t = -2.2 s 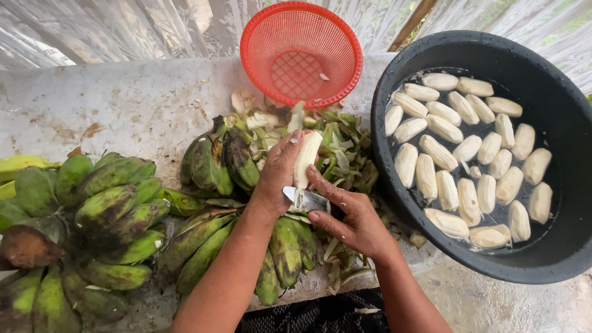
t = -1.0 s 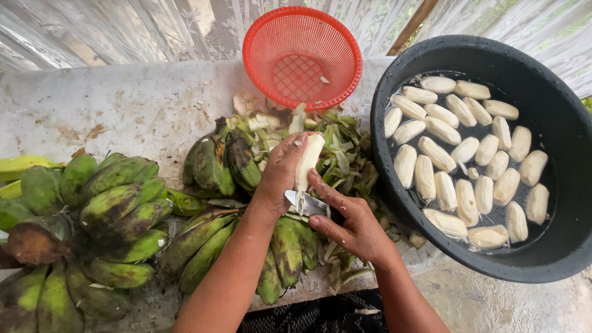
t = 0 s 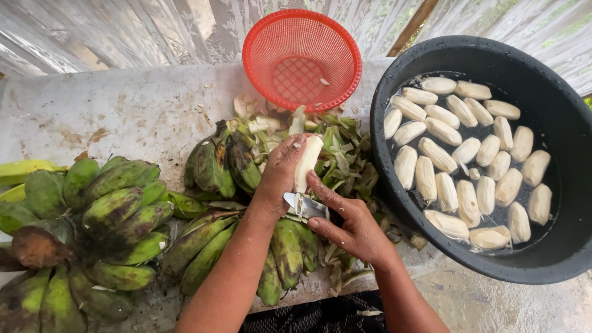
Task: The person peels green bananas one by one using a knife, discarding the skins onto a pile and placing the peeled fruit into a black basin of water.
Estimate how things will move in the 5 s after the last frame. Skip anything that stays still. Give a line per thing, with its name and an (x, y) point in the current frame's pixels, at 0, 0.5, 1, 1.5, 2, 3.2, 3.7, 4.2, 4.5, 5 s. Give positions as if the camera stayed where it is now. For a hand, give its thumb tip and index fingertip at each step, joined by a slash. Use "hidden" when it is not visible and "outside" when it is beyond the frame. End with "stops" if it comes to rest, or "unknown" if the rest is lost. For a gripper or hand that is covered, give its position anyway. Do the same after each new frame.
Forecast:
steel kitchen knife: (311, 207) (310, 207) (310, 208) (313, 194) (320, 192) (345, 171) (350, 179) (328, 176) (333, 171) (355, 192)
peeled pale banana: (307, 163) (307, 162) (307, 163) (309, 157) (308, 152) (313, 159) (319, 160) (317, 154) (312, 156) (319, 163)
left hand: (300, 139)/(315, 137) (298, 138)/(314, 137) (300, 139)/(315, 138) (294, 135)/(316, 135) (290, 136)/(303, 131) (305, 146)/(323, 126) (320, 179)/(329, 131) (320, 172)/(325, 137) (319, 174)/(322, 138) (332, 183)/(317, 140)
right hand: (309, 225)/(310, 177) (309, 225)/(312, 177) (308, 224)/(310, 177) (317, 210)/(313, 179) (312, 206)/(330, 155) (344, 185)/(350, 151) (346, 172)/(341, 143) (323, 192)/(341, 141) (328, 187)/(340, 145) (354, 180)/(348, 146)

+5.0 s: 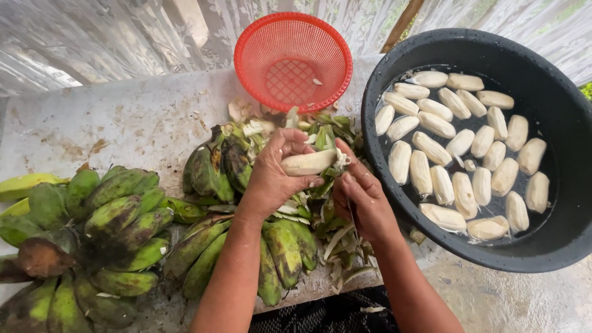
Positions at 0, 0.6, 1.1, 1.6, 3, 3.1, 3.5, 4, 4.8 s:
steel kitchen knife: (348, 190) (342, 180) (316, 194) (314, 179) (320, 187) (312, 187) (309, 175) (330, 178) (356, 196)
peeled pale banana: (310, 163) (306, 158) (294, 146) (304, 151) (304, 156) (302, 155) (304, 156) (301, 165) (310, 163)
left hand: (324, 182)/(308, 140) (308, 168)/(306, 146) (285, 148)/(293, 124) (289, 140)/(311, 122) (290, 149)/(309, 131) (294, 148)/(312, 128) (297, 148)/(313, 133) (295, 164)/(313, 141) (328, 171)/(290, 105)
right hand: (345, 178)/(339, 145) (339, 192)/(337, 149) (330, 203)/(327, 170) (312, 197)/(320, 148) (317, 203)/(324, 159) (311, 205)/(317, 161) (315, 196)/(314, 162) (332, 197)/(339, 155) (368, 170)/(350, 199)

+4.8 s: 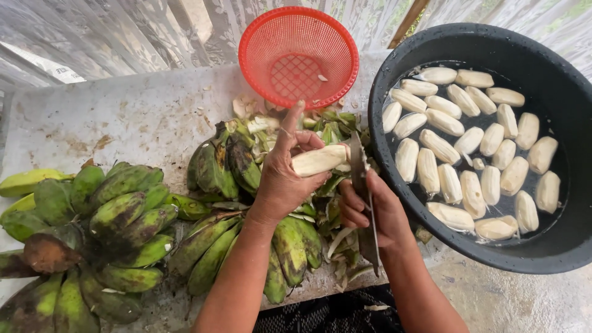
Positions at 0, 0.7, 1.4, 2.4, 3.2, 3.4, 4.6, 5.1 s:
steel kitchen knife: (364, 194) (335, 174) (341, 185) (357, 203) (337, 186) (347, 217) (356, 169) (329, 173)
peeled pale banana: (319, 160) (311, 156) (314, 156) (459, 153) stops
single green banana: (243, 166) (243, 166) (243, 166) (243, 166) (321, 191) (325, 197) (309, 142) (319, 151)
small bunch of green bananas: (213, 167) (213, 167) (213, 167) (223, 174) (261, 166) (258, 174) (239, 175) (239, 175)
left hand: (335, 169)/(299, 101) (327, 168)/(281, 97) (318, 175)/(279, 99) (232, 156)/(203, 135) (261, 166)/(266, 129) (257, 167)/(265, 132) (317, 168)/(309, 135) (323, 175)/(313, 139)
right hand: (376, 168)/(358, 197) (333, 187)/(337, 150) (341, 198)/(349, 152) (361, 177)/(329, 169) (326, 181)/(321, 184) (338, 184)/(304, 190) (348, 197)/(347, 159) (336, 190)/(345, 153)

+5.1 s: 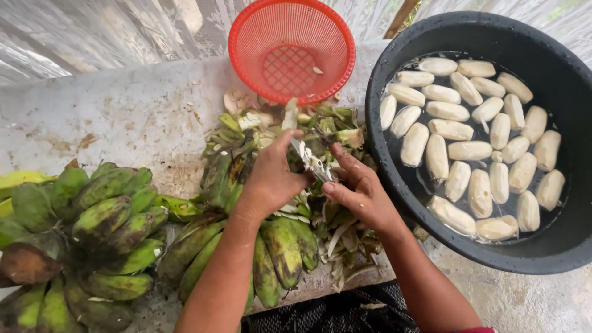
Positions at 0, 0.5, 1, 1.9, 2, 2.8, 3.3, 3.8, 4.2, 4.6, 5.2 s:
steel kitchen knife: (319, 168) (319, 156) (334, 159) (318, 171) (315, 166) (322, 162) (352, 162) (342, 172) (305, 176) (297, 175) (315, 168)
single green banana: (305, 151) (298, 151) (289, 158) (292, 141) (289, 142) (281, 135) (281, 140) (286, 134) (282, 142) (281, 143) (277, 141)
left hand: (313, 172)/(302, 134) (306, 172)/(295, 140) (306, 182)/(303, 144) (289, 142)/(293, 133) (293, 142)/(297, 135) (295, 148)/(296, 136) (265, 129)/(292, 126) (269, 127)/(290, 118) (262, 128)/(298, 129) (261, 129)/(295, 121) (259, 134)/(285, 120)
right hand: (327, 187)/(335, 147) (325, 173)/(325, 151) (349, 147)/(328, 176) (321, 193)/(334, 148) (318, 187)/(334, 145) (323, 163)/(324, 137) (363, 150)/(333, 133) (346, 180)/(333, 142) (312, 195)/(313, 145) (308, 196)/(309, 153) (322, 170)/(308, 161)

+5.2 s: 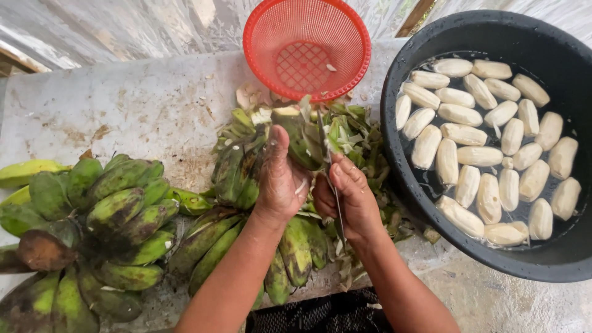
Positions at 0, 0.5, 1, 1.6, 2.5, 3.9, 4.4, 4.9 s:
steel kitchen knife: (329, 166) (317, 152) (329, 162) (340, 154) (360, 162) (360, 151) (329, 146) (344, 153)
single green banana: (298, 139) (299, 135) (295, 131) (312, 139) (284, 131) (315, 159) (314, 163) (295, 143)
left hand: (275, 129)/(301, 116) (287, 127)/(301, 106) (305, 139)/(298, 113) (331, 155)/(307, 119) (245, 117)/(281, 105) (292, 137)/(313, 135) (303, 134)/(311, 121) (259, 122)/(299, 117)
right hand: (337, 169)/(323, 159) (326, 174)/(328, 124) (336, 163)/(319, 128) (350, 137)/(332, 158) (373, 150)/(354, 127) (362, 139)/(348, 112) (335, 170)/(344, 123) (344, 166)/(362, 119)

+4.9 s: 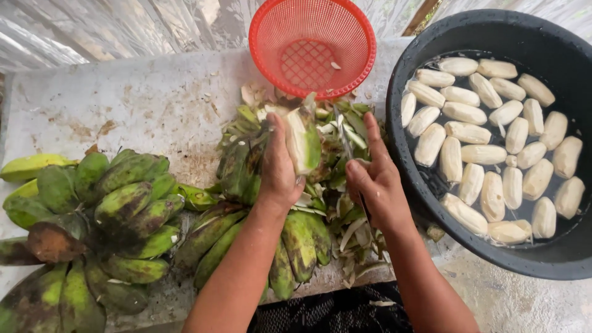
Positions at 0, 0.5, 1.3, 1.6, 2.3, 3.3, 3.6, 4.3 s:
steel kitchen knife: (350, 153) (312, 182) (350, 172) (333, 177) (364, 160) (305, 183) (306, 175) (321, 173)
single green banana: (302, 142) (303, 145) (313, 155) (316, 152) (320, 162) (303, 146) stops
left hand: (266, 120)/(306, 116) (274, 122)/(307, 120) (287, 124)/(320, 126) (287, 125)/(323, 124) (300, 128)/(334, 134) (283, 121)/(309, 126) (283, 122)/(307, 126) (282, 126)/(306, 123)
right hand: (350, 165)/(368, 119) (319, 204)/(324, 150) (365, 172)/(346, 157) (335, 191)/(337, 141) (377, 143)/(366, 176) (311, 206)/(320, 152) (315, 197)/(318, 159) (325, 191)/(326, 148)

